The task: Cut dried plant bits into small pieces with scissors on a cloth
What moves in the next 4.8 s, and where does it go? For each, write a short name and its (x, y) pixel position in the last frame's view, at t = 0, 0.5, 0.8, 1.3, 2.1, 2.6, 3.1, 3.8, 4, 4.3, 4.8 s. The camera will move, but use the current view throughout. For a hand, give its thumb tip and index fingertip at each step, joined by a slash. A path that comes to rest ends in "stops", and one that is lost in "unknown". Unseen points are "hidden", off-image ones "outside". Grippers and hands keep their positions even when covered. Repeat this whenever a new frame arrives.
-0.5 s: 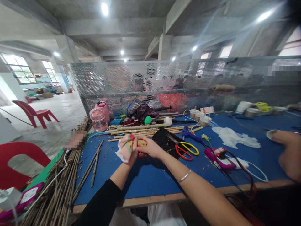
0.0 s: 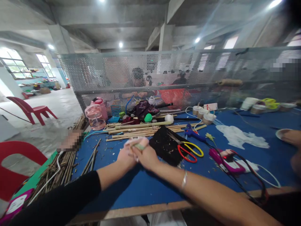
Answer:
floral cloth with white underside, holding plant bits: (137, 145) (136, 125) (134, 128) (140, 139) (139, 163) (128, 151) (136, 150) (136, 152) (135, 152) (134, 157) (136, 171)
right hand: (136, 150)/(134, 146) (140, 127)/(136, 132) (143, 127)/(140, 132) (148, 126)/(143, 129) (141, 147)/(139, 141) (138, 161)/(140, 134) (146, 130)/(145, 136) (144, 126)/(143, 126) (146, 127)/(148, 126) (151, 155)/(154, 157) (174, 152)/(176, 154)

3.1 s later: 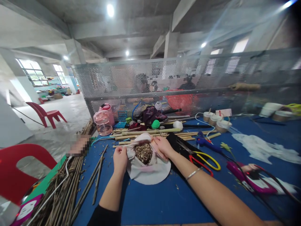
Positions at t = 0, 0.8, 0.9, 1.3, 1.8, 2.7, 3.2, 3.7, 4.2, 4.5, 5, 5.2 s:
floral cloth with white underside, holding plant bits: (147, 162) (146, 163) (145, 164) (146, 171) (152, 190) stops
dried brown plant stalk: (86, 185) (86, 185) (86, 185) (86, 185) (86, 185) (86, 185) (92, 185) (129, 159) (146, 166) (147, 168) (147, 171) (148, 173)
left hand: (125, 147)/(125, 150) (124, 139)/(120, 135) (123, 142)/(118, 138) (124, 145)/(122, 141) (102, 162)/(99, 161) (96, 176)/(94, 173) (100, 174)/(99, 173) (132, 153)/(129, 150) (135, 146)/(142, 151) (134, 148)/(140, 155) (138, 154)/(142, 158) (139, 152)/(141, 154)
right hand: (154, 138)/(152, 143) (151, 133)/(150, 132) (154, 134)/(155, 133) (159, 165)/(163, 167) (185, 163)/(187, 166) (200, 165)/(200, 161) (200, 165)/(201, 162) (169, 169)/(168, 163) (154, 175)/(154, 180) (152, 170)/(149, 172) (152, 182)/(150, 175) (153, 178)/(152, 178)

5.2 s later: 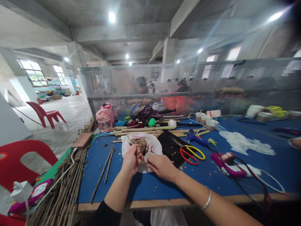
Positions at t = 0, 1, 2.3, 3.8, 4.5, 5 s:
floral cloth with white underside, holding plant bits: (143, 148) (143, 152) (142, 151) (139, 160) (139, 157) (139, 157)
dried brown plant stalk: (143, 159) hidden hidden (154, 155) (172, 151) (151, 150)
left hand: (136, 144)/(138, 146) (128, 139)/(126, 143) (129, 131)/(127, 129) (139, 135)/(138, 135) (140, 125)/(139, 124) (155, 149)/(153, 155)
right hand: (148, 165)/(147, 165) (146, 133)/(149, 133) (152, 129)/(155, 127) (157, 157)/(159, 159) (166, 141)/(162, 151) (161, 142)/(156, 139)

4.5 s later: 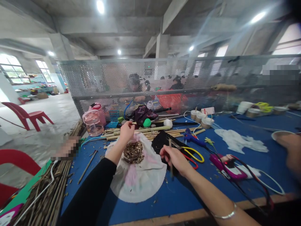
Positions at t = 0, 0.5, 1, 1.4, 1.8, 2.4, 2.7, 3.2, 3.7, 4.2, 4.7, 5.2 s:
scissors with red and yellow handles: (188, 153) (188, 153) (183, 153) (150, 154) (147, 163) (146, 167) (147, 164) (145, 164) (146, 167) (146, 167) (147, 166) (148, 165)
dried brown plant stalk: (171, 158) (147, 158) (140, 166) (142, 167) (143, 170) (144, 178) (143, 177) (143, 176) (143, 180) stops
left hand: (133, 126)/(133, 125) (152, 157)/(150, 162) (142, 158)/(141, 159) (142, 156)/(141, 156) (143, 159)/(143, 161) (142, 162)/(142, 165) (141, 162)/(141, 162) (141, 161)/(143, 163) (143, 164)/(144, 164) (143, 163)/(142, 167) (143, 164)/(143, 167) (143, 162)/(144, 163)
right hand: (164, 146)/(160, 156) (159, 147)/(153, 143) (182, 154)/(183, 145) (148, 157)/(145, 147) (142, 167)/(142, 151) (140, 168)/(140, 158) (141, 168)/(141, 158) (139, 170)/(141, 155) (139, 170)/(139, 163) (140, 173)/(140, 158) (139, 172)/(141, 163) (140, 166)/(139, 164)

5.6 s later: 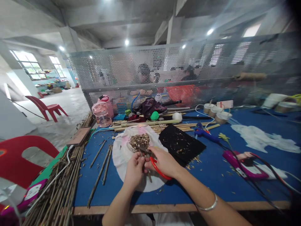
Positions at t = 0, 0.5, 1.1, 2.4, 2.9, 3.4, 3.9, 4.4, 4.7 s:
dried brown plant stalk: (148, 170) (145, 168) (145, 165) hidden (148, 171) (146, 169) (147, 172) (146, 171) (146, 169)
right hand: (145, 164)/(147, 151) (144, 167)/(146, 149) (143, 166)/(146, 152) (143, 166)/(146, 157) (144, 165)/(146, 155) (144, 167)/(145, 153) (145, 161)/(149, 160) (144, 165)/(146, 153) (143, 167)/(145, 150)

